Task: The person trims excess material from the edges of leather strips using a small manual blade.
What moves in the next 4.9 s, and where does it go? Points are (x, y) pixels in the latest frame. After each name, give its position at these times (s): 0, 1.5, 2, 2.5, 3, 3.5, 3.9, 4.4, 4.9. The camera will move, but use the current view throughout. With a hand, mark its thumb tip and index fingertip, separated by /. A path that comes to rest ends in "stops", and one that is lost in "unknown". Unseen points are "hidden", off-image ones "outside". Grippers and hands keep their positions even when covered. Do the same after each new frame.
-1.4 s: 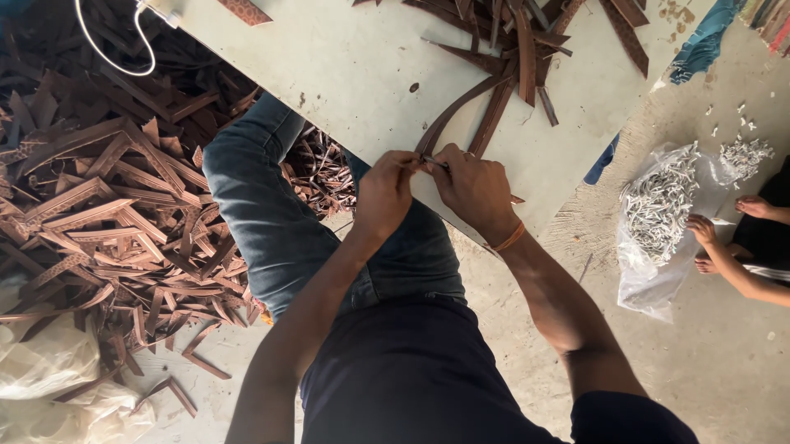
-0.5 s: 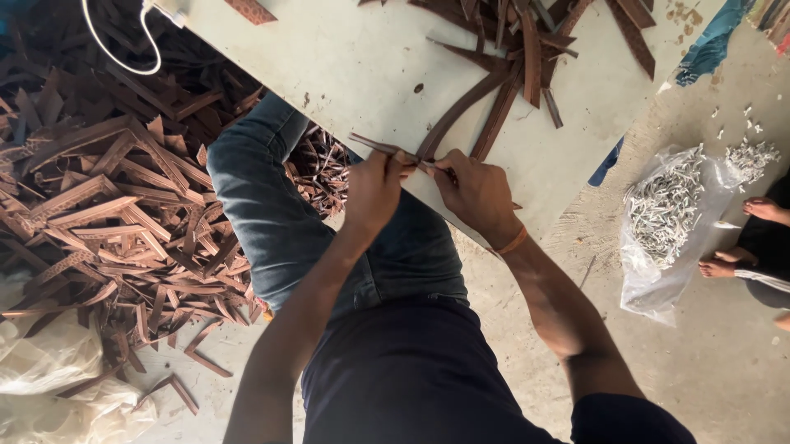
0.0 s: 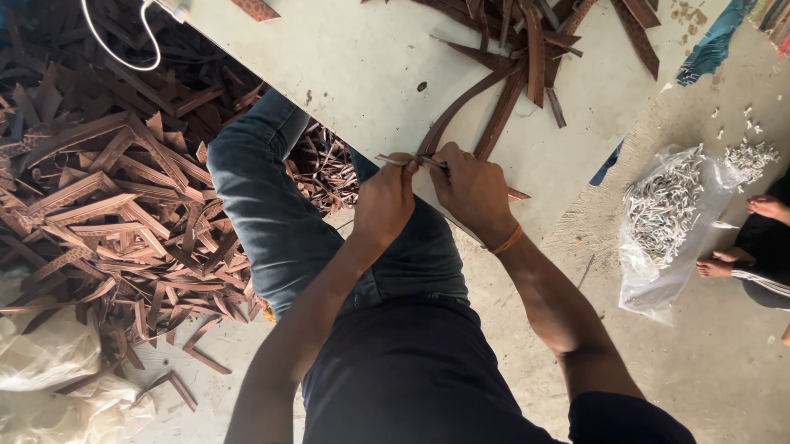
small metal trimming blade: (433, 162) (434, 169) (433, 167) (430, 163) (438, 161) (440, 173) (392, 240) (521, 135) (550, 84)
V-shaped brown leather strap: (436, 131) (432, 133) (432, 131) (431, 131) (426, 131) (426, 141) (359, 210) hidden hidden
thin leather offcut: (393, 160) (371, 146) (373, 145) (377, 155) (357, 158) (262, 179) hidden hidden hidden
left hand: (409, 161)/(409, 160) (394, 151)/(401, 155) (395, 151)/(403, 153) (402, 161)/(404, 159) (374, 161)/(384, 162) (277, 179)/(287, 178) (343, 213)/(357, 216) (216, 227)/(226, 210) (334, 227)/(342, 219)
right hand: (430, 166)/(444, 161) (429, 171)/(440, 165) (428, 169)/(440, 163) (425, 166)/(440, 159) (427, 169)/(441, 159) (420, 179)/(439, 163) (396, 237)/(378, 223) (495, 131)/(507, 122) (533, 82)/(558, 64)

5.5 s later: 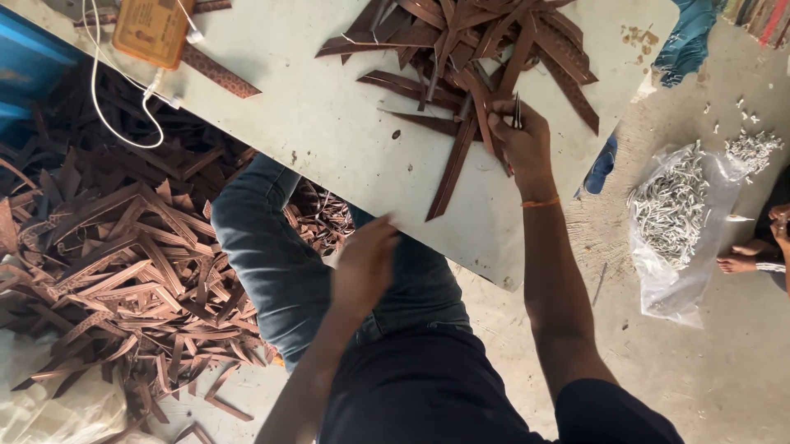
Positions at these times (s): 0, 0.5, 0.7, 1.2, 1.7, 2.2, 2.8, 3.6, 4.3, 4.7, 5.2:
small metal trimming blade: (516, 113) (551, 116) (529, 99) (513, 152) (603, 222) (487, 256) (444, 199) (422, 211) (427, 210) (419, 206) (420, 202)
V-shaped brown leather strap: hidden hidden hidden (502, 149) (577, 197) (416, 212) (390, 178) (395, 179) stops
left hand: (392, 239)/(393, 223) (471, 169)/(469, 134) (474, 164)/(474, 129) (485, 157)/(500, 123) (423, 111)/(456, 83) (414, 207)/(440, 216) (394, 204)/(394, 191) (404, 217)/(398, 193) (397, 207)/(396, 199) (400, 211)/(399, 197) (400, 214)/(396, 195)
right hand: (492, 117)/(490, 111) (526, 110)/(524, 101) (518, 98)/(528, 82) (500, 149)/(509, 135) (579, 216)/(581, 206) (440, 245)/(444, 223) (427, 196)/(438, 185) (403, 210)/(406, 201) (419, 213)/(428, 198) (419, 209)/(426, 203) (417, 205)/(425, 202)

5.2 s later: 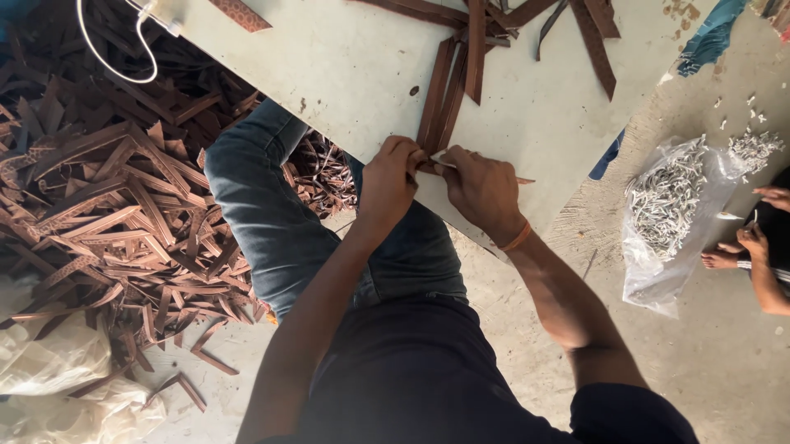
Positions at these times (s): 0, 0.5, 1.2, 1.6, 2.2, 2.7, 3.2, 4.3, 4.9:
left hand: (418, 173)/(418, 152) (417, 181)/(423, 162) (417, 171)/(417, 165) (413, 170)/(413, 164) (413, 164)/(411, 162) (415, 168)/(413, 163) (410, 169)/(410, 164) (403, 164)/(406, 164) (400, 166)/(403, 166)

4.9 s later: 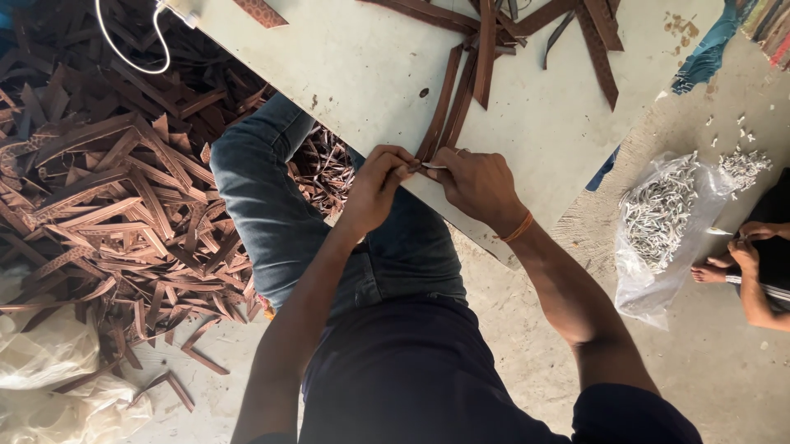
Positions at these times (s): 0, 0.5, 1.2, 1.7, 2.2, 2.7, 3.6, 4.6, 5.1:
small metal trimming blade: (434, 165) (436, 168) (426, 164) (430, 169) (431, 167) (428, 167) (427, 170) (440, 185) (400, 242)
V-shaped brown leather strap: (428, 141) (426, 144) (425, 143) (426, 145) (427, 144) (428, 144) (425, 147) (426, 164) (385, 230)
short thin leather offcut: hidden hidden hidden (405, 166) (404, 165) (403, 166) (398, 167) (320, 178) hidden
left hand: (405, 165)/(408, 166) (407, 171)/(405, 167) (406, 174)/(405, 167) (398, 166)/(397, 163) (395, 163)/(394, 165) (392, 163)/(394, 167) (383, 164)/(389, 170) (347, 192)/(324, 174) (375, 225)/(380, 225)
right hand: (431, 170)/(440, 165) (429, 172)/(439, 162) (428, 168)/(437, 163) (428, 174)/(437, 166) (425, 172)/(436, 164) (422, 171)/(434, 163) (421, 172)/(430, 167) (425, 187)/(442, 169) (393, 242)/(399, 225)

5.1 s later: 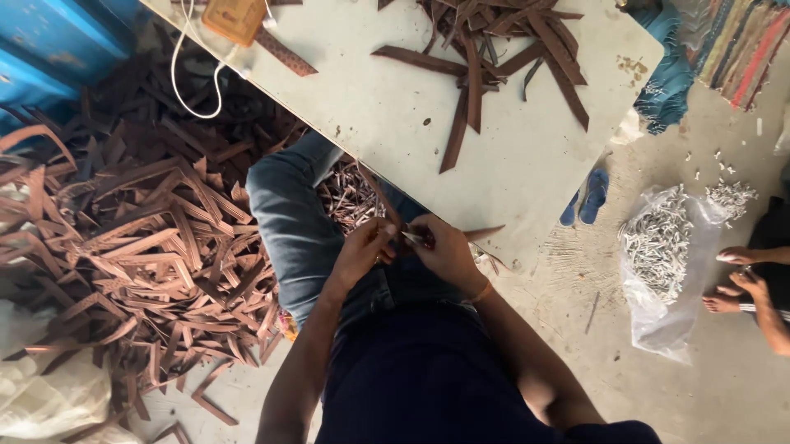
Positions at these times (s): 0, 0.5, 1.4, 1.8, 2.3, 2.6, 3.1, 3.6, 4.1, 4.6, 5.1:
small metal trimming blade: (416, 238) (432, 213) (471, 175) (526, 169) (500, 154) (496, 158) (505, 161) (519, 165) (497, 158) (492, 159) (504, 161)
V-shaped brown leather strap: (401, 231) (351, 258) hidden hidden hidden hidden hidden hidden hidden hidden hidden
V-shaped brown leather strap with loop: (457, 130) (457, 130) (449, 124) (454, 165) (463, 149) (467, 156) (481, 156) (481, 148) stops
left hand: (392, 228)/(396, 230) (331, 248)/(342, 248) (327, 176)/(332, 172) (440, 156)/(439, 147) (451, 146)/(451, 149) (451, 140)/(440, 125) (472, 171)/(476, 156) (480, 151)/(476, 150) (472, 152)/(471, 151) (471, 163)/(470, 154) (472, 151)/(472, 151)
right hand: (410, 238)/(414, 222) (415, 216)/(419, 204) (453, 175)/(468, 164) (517, 167)/(509, 152) (489, 157)/(490, 139) (485, 163)/(488, 153) (495, 164)/(500, 165) (502, 165)/(509, 149) (494, 160)/(502, 150) (486, 160)/(494, 155) (489, 162)/(504, 150)

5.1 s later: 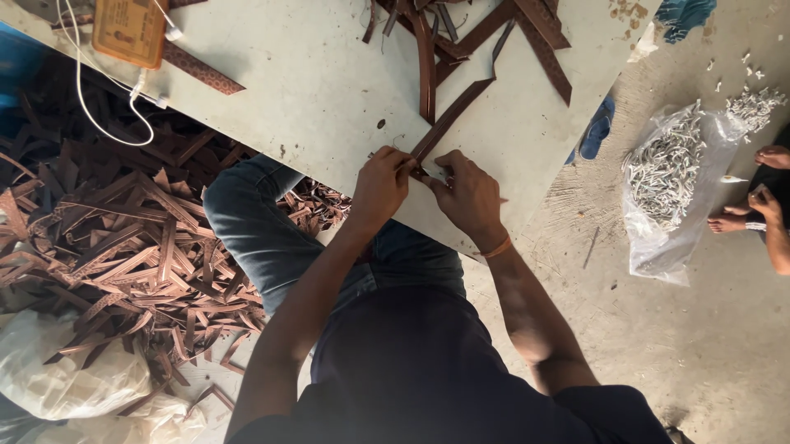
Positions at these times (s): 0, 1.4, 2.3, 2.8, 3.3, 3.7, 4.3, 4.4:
small metal trimming blade: (442, 175) (429, 182) (429, 174) (428, 170) (433, 171) (427, 166) (421, 170) (419, 170)
left hand: (410, 163)/(412, 160) (416, 192)/(417, 171) (410, 165)/(409, 164) (410, 162)/(409, 162) (413, 172)/(411, 167) (404, 168)/(402, 166) (394, 158)/(400, 162) (392, 156)/(398, 161)

